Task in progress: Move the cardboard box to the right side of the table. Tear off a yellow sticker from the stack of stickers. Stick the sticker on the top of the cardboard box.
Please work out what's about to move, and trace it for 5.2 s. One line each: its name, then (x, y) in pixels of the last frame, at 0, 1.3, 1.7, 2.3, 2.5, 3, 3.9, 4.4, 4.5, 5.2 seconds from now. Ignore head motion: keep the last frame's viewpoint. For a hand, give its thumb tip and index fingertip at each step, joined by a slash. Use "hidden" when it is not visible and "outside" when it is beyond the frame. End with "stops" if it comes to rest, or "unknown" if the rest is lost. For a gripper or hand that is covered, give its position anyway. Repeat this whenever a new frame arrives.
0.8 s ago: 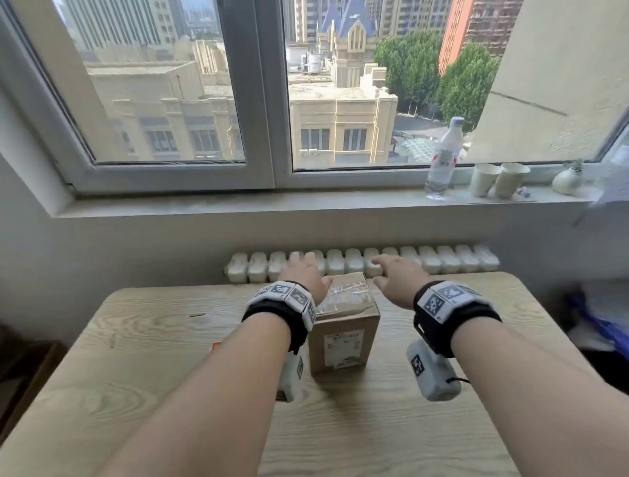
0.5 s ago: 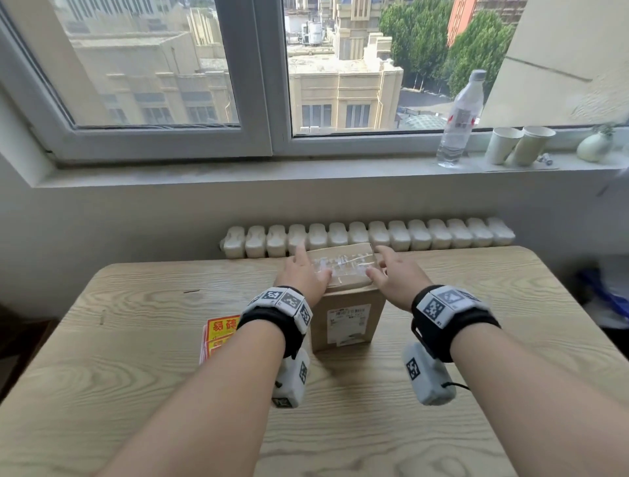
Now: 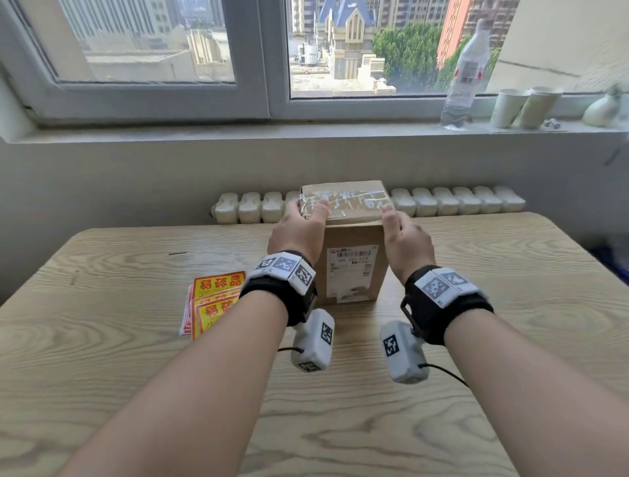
brown cardboard box: (349, 244) (376, 385) stops
yellow and red fragile sticker: (214, 314) (214, 314) (225, 322) (221, 329) (215, 352) (229, 421) (246, 424) (250, 400) (252, 393) (304, 289)
white sticker backing paper: hidden hidden hidden hidden hidden hidden outside (184, 462) outside outside
left hand: (321, 198)/(299, 198) (193, 320)/(203, 322) (186, 322)/(197, 300) (201, 321)/(198, 311) (189, 339)/(183, 335) (175, 397)/(176, 409) (197, 399)/(185, 394) (159, 395)/(168, 385) (167, 386)/(171, 377) (245, 342)/(248, 315)
right hand: (389, 204)/(378, 222) (205, 312)/(198, 301) (228, 340)/(228, 328) (210, 334)/(220, 295) (200, 333)/(196, 296) (212, 377)/(196, 387) (222, 410)/(211, 416) (240, 372)/(211, 355) (239, 371)/(207, 335) (366, 350)/(397, 290)

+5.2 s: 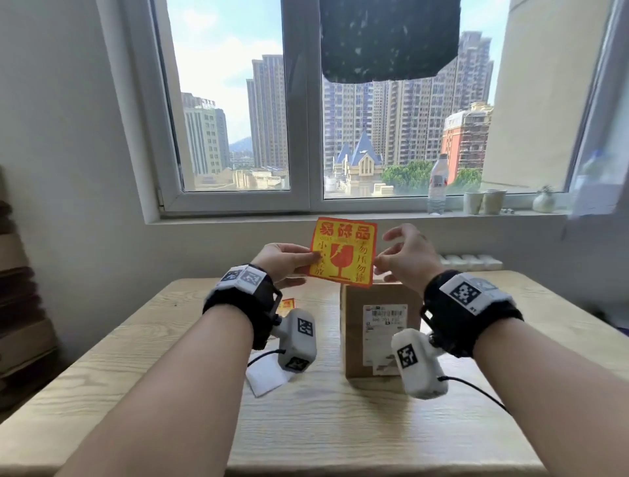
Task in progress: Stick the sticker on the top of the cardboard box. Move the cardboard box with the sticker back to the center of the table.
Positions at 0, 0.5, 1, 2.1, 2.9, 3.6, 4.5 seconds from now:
brown cardboard box: (379, 326) (379, 326) (379, 326) (379, 326) (379, 326) (382, 315) (377, 284)
yellow and red fragile sticker: (343, 252) (382, 257) (380, 261) (378, 261) (375, 269) (378, 273) (375, 245)
left hand: (321, 257)/(319, 256) (361, 263)/(346, 256) (359, 266)/(357, 262) (374, 265)/(362, 264) (369, 266)/(366, 254) (356, 265)/(355, 260) (359, 289)/(356, 275)
right hand: (371, 260)/(383, 240) (398, 261)/(399, 255) (392, 263)/(396, 262) (381, 267)/(396, 262) (375, 265)/(376, 255) (397, 263)/(399, 260) (409, 242)/(394, 269)

